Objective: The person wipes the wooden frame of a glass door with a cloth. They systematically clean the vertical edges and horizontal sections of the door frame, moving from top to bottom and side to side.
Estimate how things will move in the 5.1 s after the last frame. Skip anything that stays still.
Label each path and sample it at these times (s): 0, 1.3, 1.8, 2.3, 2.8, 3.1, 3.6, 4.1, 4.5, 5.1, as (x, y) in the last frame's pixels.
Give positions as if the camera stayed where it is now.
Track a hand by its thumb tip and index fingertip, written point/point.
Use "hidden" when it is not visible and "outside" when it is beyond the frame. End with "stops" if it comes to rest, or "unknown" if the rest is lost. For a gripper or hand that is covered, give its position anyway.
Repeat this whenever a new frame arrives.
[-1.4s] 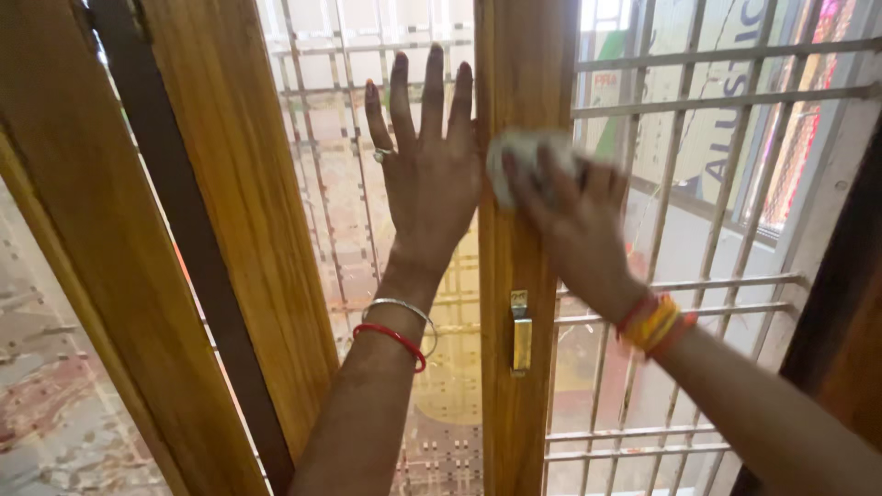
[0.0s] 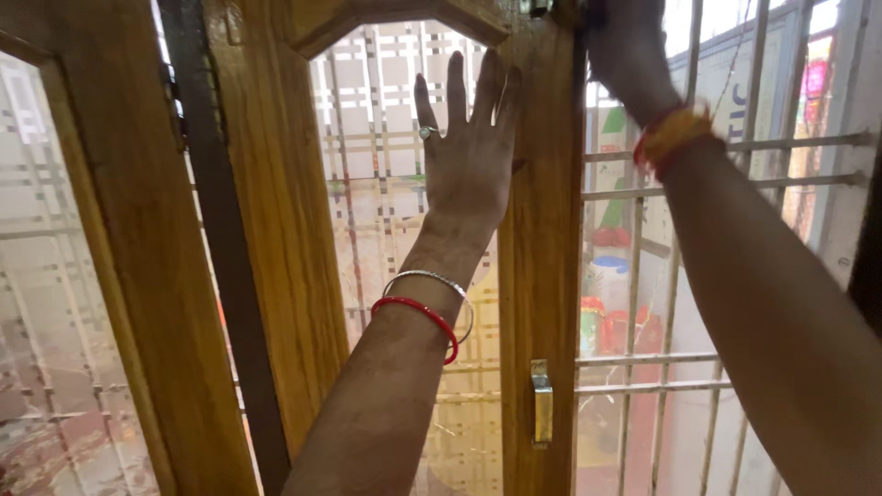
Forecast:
pale grey cleaning cloth: hidden (544, 213) (552, 237) (566, 279) (587, 306) (589, 307) (590, 368) (578, 417) (577, 420) (587, 409)
left hand: (521, 160)/(514, 69) (498, 222)/(516, 138) (476, 290)/(497, 211) (481, 329)/(524, 265) (487, 342)/(531, 281) (495, 345)/(534, 288) (488, 382)/(536, 335) (510, 404)/(534, 361) (513, 410)/(537, 367) (509, 415)/(541, 366)
right hand: (595, 27)/(590, 10) (536, 238)/(512, 215) (545, 270)/(519, 251) (546, 318)/(526, 301) (590, 353)/(586, 299) (589, 350)/(577, 308) (589, 407)/(598, 359) (560, 453)/(566, 416) (561, 459)/(565, 423) (564, 455)/(581, 410)

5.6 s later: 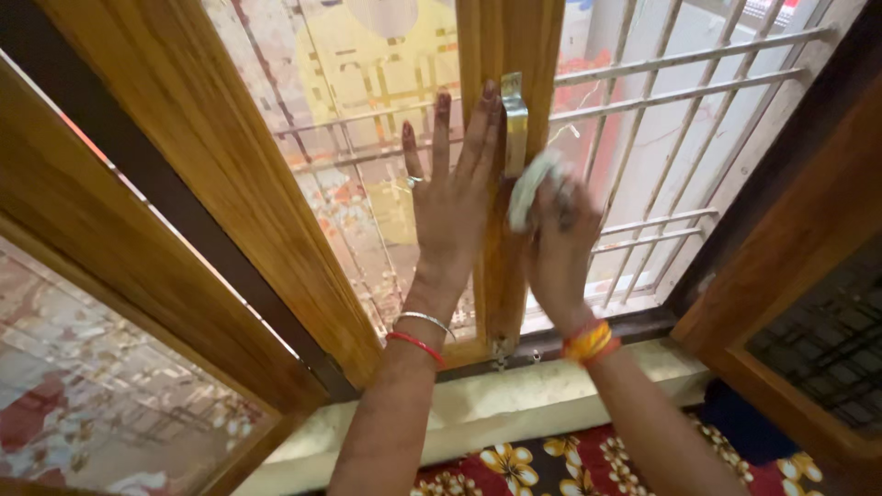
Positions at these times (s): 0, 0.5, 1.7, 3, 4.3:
pale grey cleaning cloth: (537, 186) (526, 174) (477, 72) (500, 102) (492, 259)
left hand: (455, 165)/(496, 97) (451, 180)/(485, 110) (437, 197)/(476, 133) (402, 161)/(443, 83) (413, 198)/(464, 140)
right hand: (536, 227)/(539, 179) (535, 221)/(521, 174) (512, 113)/(494, 56) (470, 156)/(477, 134) (502, 284)/(487, 263)

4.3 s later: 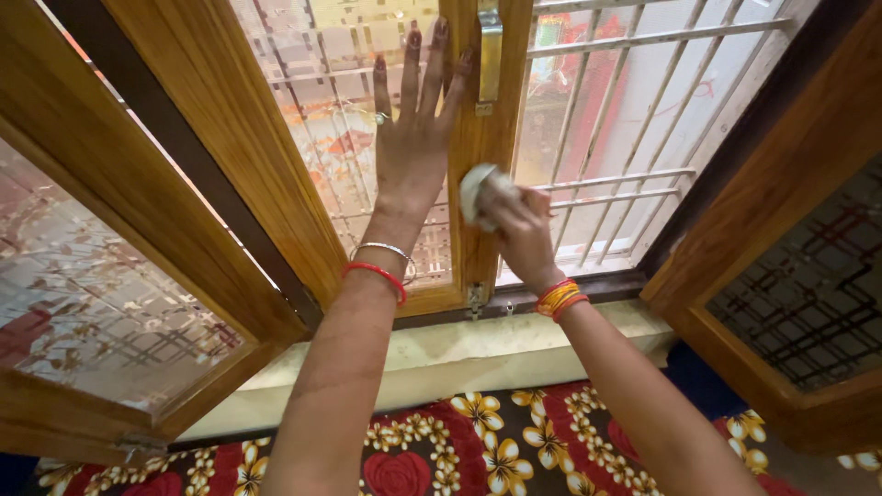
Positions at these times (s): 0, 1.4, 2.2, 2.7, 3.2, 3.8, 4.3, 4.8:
pale grey cleaning cloth: (484, 194) (526, 135) (508, 191) (511, 157) (508, 168) (493, 231) (503, 214) (513, 181)
left hand: (408, 122)/(463, 60) (434, 132)/(476, 57) (434, 156)/(476, 90) (453, 158)/(472, 116) (446, 173)/(475, 123) (439, 189)/(461, 140) (449, 188)/(463, 145) (448, 193)/(462, 145)
right hand: (492, 221)/(479, 197) (512, 178)/(522, 136) (506, 228)/(498, 193) (491, 186)/(485, 167) (510, 208)/(486, 189) (498, 260)/(474, 246) (498, 242)/(478, 235) (507, 220)/(523, 172)

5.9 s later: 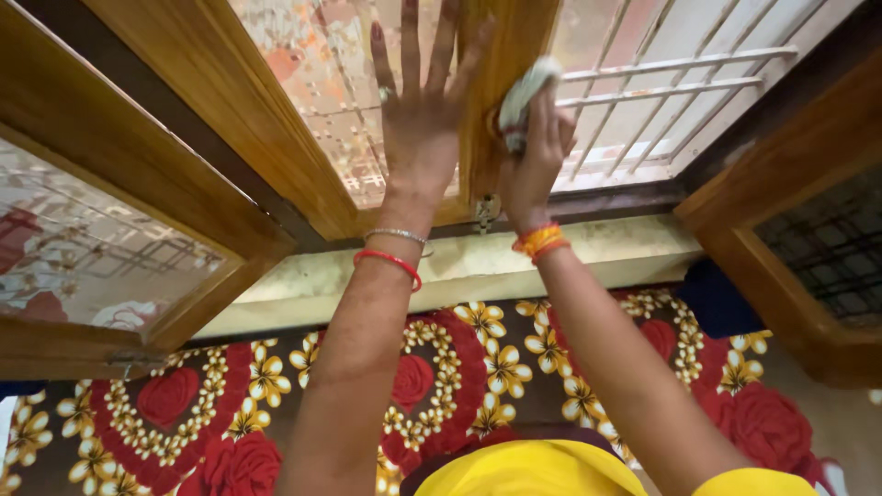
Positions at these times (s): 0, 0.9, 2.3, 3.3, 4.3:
pale grey cleaning cloth: (524, 102) (499, 199) (504, 115) (508, 168) (513, 195)
left hand: (428, 89)/(481, 19) (427, 166)/(480, 102) (440, 157)/(453, 104) (433, 167)/(481, 129) (448, 176)/(477, 133)
right hand: (511, 140)/(541, 83) (507, 197)/(512, 179) (485, 150)/(469, 135) (496, 195)/(466, 186) (510, 221)/(486, 204)

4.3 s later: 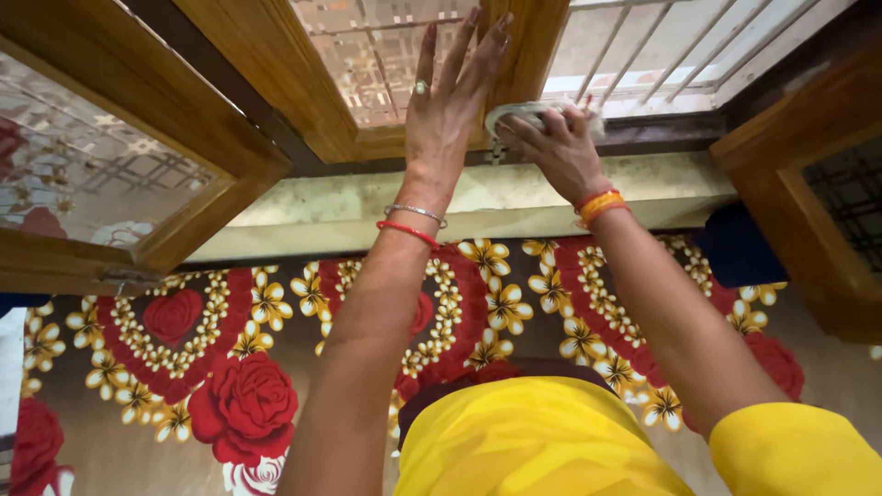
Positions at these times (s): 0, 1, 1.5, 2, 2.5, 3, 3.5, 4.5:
pale grey cleaning cloth: (537, 118) (508, 148) (513, 115) (507, 119) (453, 133) (400, 153) (434, 147) (472, 139)
left hand: (464, 88)/(505, 31) (449, 97)/(518, 42) (471, 105)/(513, 41) (437, 103)/(496, 41) (323, 181)/(348, 127) (343, 181)/(353, 135) (363, 171)/(371, 128) (441, 165)/(442, 125)
right hand: (530, 150)/(504, 128) (514, 149)/(515, 126) (492, 140)/(529, 101) (469, 138)/(464, 109) (434, 166)/(438, 138) (369, 180)/(357, 150) (420, 171)/(412, 138) (473, 164)/(475, 128)

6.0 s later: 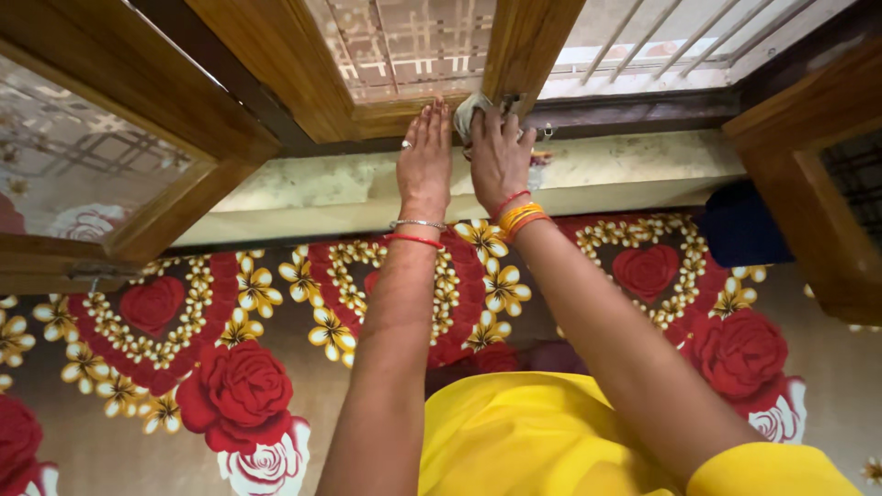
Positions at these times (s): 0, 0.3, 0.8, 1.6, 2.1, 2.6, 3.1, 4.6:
pale grey cleaning cloth: (482, 120) (490, 153) (511, 103) (471, 119) (465, 120) (462, 126) (497, 161) outside
left hand: (439, 151)/(442, 105) (440, 148)/(442, 105) (436, 146)/(437, 103) (433, 156)/(434, 101) (436, 156)/(435, 102) (435, 150)/(434, 102) (437, 148)/(439, 100) (498, 70)/(519, 10)
right hand: (479, 144)/(482, 113) (488, 165)/(486, 141) (491, 127)/(485, 98) (469, 144)/(464, 117) (463, 149)/(458, 120) (463, 151)/(453, 119) (515, 187)/(511, 128) (519, 91)/outside

